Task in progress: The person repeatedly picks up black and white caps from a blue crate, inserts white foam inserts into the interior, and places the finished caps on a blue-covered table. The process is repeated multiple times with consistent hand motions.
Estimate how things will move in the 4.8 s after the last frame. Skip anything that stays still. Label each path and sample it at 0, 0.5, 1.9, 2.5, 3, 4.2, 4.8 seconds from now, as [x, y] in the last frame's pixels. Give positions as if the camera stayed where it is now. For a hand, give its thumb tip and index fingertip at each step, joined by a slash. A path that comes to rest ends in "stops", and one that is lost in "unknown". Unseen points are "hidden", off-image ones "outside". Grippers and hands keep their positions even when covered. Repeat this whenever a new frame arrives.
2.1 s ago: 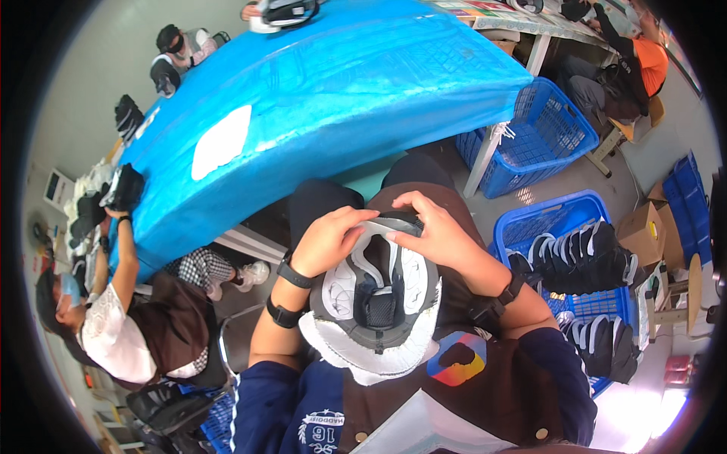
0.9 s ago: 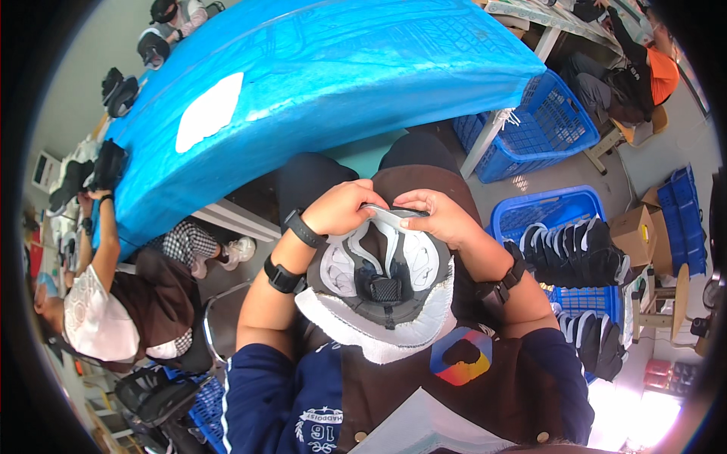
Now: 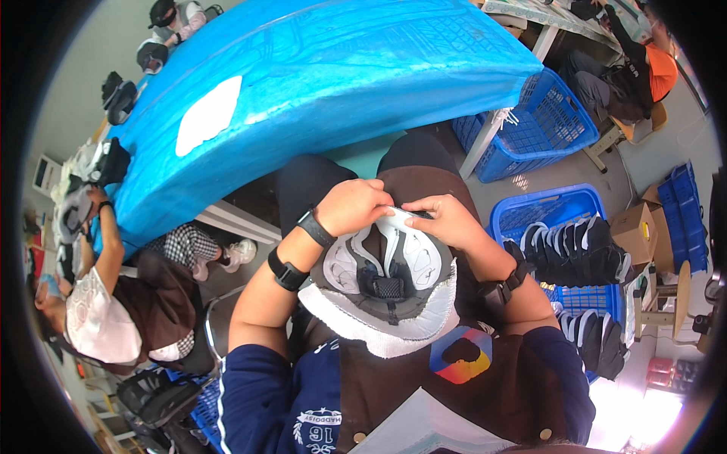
black shoe upper with white lining: [383, 280] [386, 278] [381, 278] [386, 270] [387, 269] [392, 213] [396, 215]
left hand: [388, 213]/[386, 209] [374, 214]/[369, 206] [357, 229]/[348, 209] [366, 230]/[359, 200] [355, 223]/[339, 225] [350, 203]/[347, 158] [370, 189]/[362, 149]
right hand: [410, 227]/[403, 208] [410, 225]/[407, 214] [398, 223]/[389, 195] [405, 217]/[398, 188] [399, 213]/[417, 210] [414, 186]/[400, 155] [443, 176]/[429, 144]

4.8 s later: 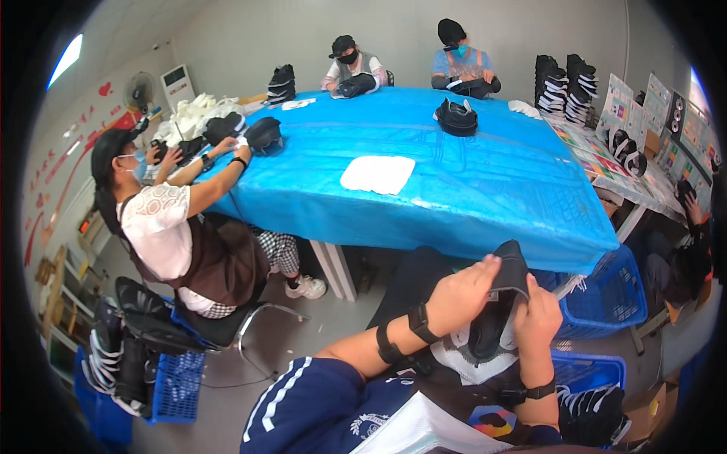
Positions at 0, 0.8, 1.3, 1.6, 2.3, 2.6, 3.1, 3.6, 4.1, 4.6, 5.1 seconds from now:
black shoe upper with white lining: [491, 312] [495, 309] [519, 266] [524, 296] [565, 410] [536, 421] [529, 407] [524, 414] [547, 382] stops
black shoe upper with white lining: [457, 118] [457, 118] [457, 118] [457, 118] [457, 118] [457, 118] [457, 118] [457, 118] [457, 118] [456, 118] [491, 126]
left hand: [484, 288]/[494, 261] [486, 304]/[489, 277] [506, 285]/[533, 278] [514, 334]/[534, 342] [455, 295]/[469, 273] [455, 298]/[469, 277] [450, 301]/[465, 279] [476, 297]/[494, 285] [474, 176]/[480, 168] [457, 133]/[458, 111] [481, 102]/[477, 103]
right hand: [528, 299]/[530, 275] [505, 303]/[512, 298] [521, 349]/[547, 299] [554, 321]/[536, 327] [569, 442]/[572, 440] [537, 447]/[539, 446] [527, 432]/[534, 428] [523, 434]/[531, 431] [507, 343]/[515, 324] [500, 325]/[502, 311] [500, 319]/[501, 305]

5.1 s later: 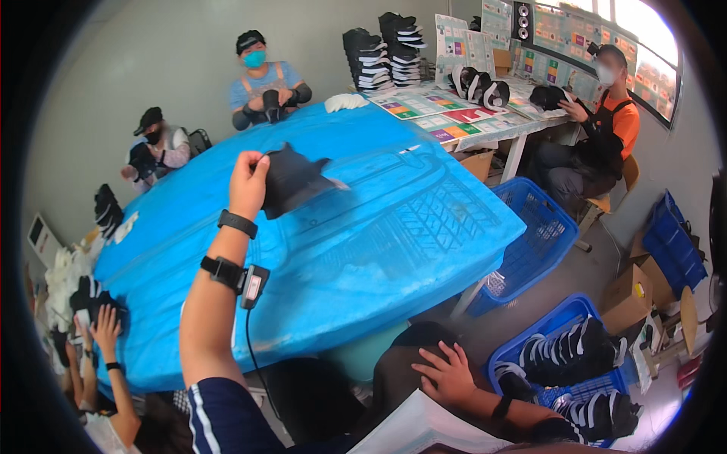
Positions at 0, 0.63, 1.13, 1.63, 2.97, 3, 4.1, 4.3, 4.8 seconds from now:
black shoe upper with white lining: [293, 182] [362, 430] [386, 447] outside [391, 444] [391, 442] [384, 448] stops
white foam insert: hidden hidden hidden hidden hidden hidden [213, 323] [326, 389] outside
left hand: [266, 159]/[262, 160] [334, 328]/[339, 319] [330, 396]/[341, 377] [343, 412]/[348, 401] [345, 395]/[334, 374] [346, 397]/[336, 376] [214, 313]/[204, 309] [317, 418]/[314, 422] outside
right hand: [424, 380]/[417, 367] [404, 407]/[406, 366] [410, 402]/[400, 380] [412, 398]/[415, 379] [407, 376]/[405, 352] [405, 381]/[399, 358] [412, 382]/[413, 353] [446, 381]/[409, 366] [410, 447]/[408, 431]

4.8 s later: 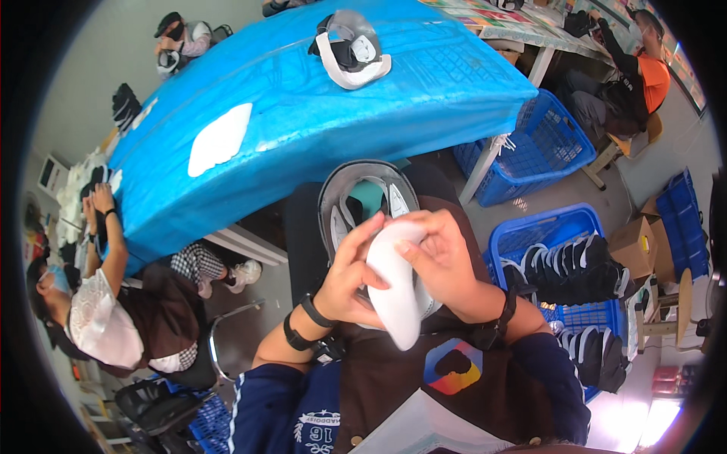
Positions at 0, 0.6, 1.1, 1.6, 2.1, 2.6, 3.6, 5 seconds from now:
black shoe upper with white lining: [369, 233] [369, 233] [369, 233] [369, 233] [369, 233] [369, 233] [390, 243] [387, 291]
white foam insert: [394, 281] [379, 255] [382, 253] [376, 263] [374, 267] [363, 271] [391, 173] [385, 221]
left hand: [400, 319]/[389, 286] [375, 278]/[348, 239] [394, 284]/[377, 247] [366, 273]/[364, 266] [365, 274]/[366, 267] [362, 273]/[347, 268] [357, 252]/[327, 205] [353, 242]/[349, 243]
right hand: [404, 246]/[404, 217] [392, 265]/[392, 237] [398, 256]/[396, 220] [389, 264]/[390, 246] [390, 267]/[396, 260] [395, 259]/[375, 245] [419, 186]/[413, 184] [416, 236]/[432, 239]

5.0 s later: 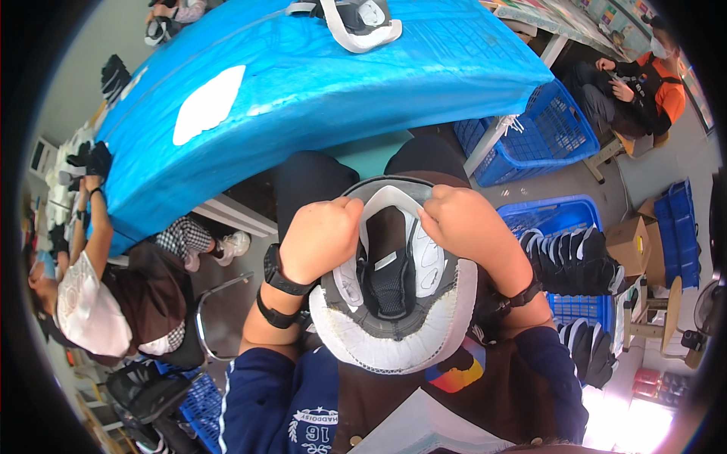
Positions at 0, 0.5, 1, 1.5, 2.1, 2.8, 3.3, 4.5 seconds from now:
black shoe upper with white lining: [390, 276] [391, 277] [390, 274] [391, 272] [392, 273] [374, 275] [375, 277] [386, 282]
white foam insert: [390, 197] [387, 195] [390, 191] [389, 189] [385, 189] [375, 200] [373, 198] [393, 211]
left hand: [353, 218]/[348, 220] [352, 214]/[346, 214] [356, 208]/[352, 206] [351, 207]/[351, 205] [364, 198]/[357, 198] [369, 214]/[358, 200] [356, 209]/[340, 214] [384, 200]/[381, 192]
right hand: [422, 215]/[439, 220] [416, 212]/[434, 217] [420, 211]/[436, 217] [421, 209]/[431, 214] [393, 183]/[385, 155] [385, 186]/[391, 178] [387, 190]/[382, 177] [414, 211]/[403, 195]

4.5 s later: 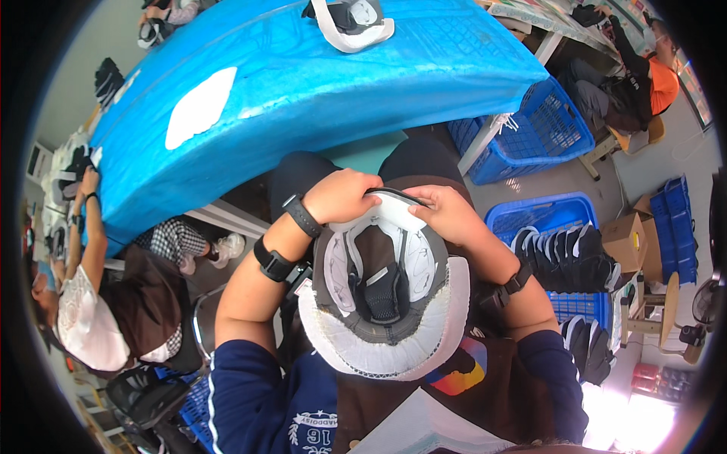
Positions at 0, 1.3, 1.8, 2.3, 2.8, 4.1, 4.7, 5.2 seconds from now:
black shoe upper with white lining: [382, 285] [389, 293] [386, 285] [385, 293] [389, 227] [427, 221] [532, 273] [503, 272]
white foam insert: [387, 213] [397, 226] [381, 219] [380, 221] hidden hidden hidden hidden
left hand: [378, 202]/[375, 194] [395, 214]/[391, 207] [371, 210]/[358, 206] [349, 232]/[332, 231] [347, 150]/[326, 154] [442, 278]/[465, 288] [364, 202]/[361, 169] [371, 213]/[380, 182]
right hand: [409, 213]/[398, 197] [418, 229]/[425, 221] [384, 208]/[391, 200] [410, 226]/[416, 218] [430, 154]/[448, 164] [485, 228]/[466, 216] [558, 306]/[563, 294] [522, 303]/[530, 290]

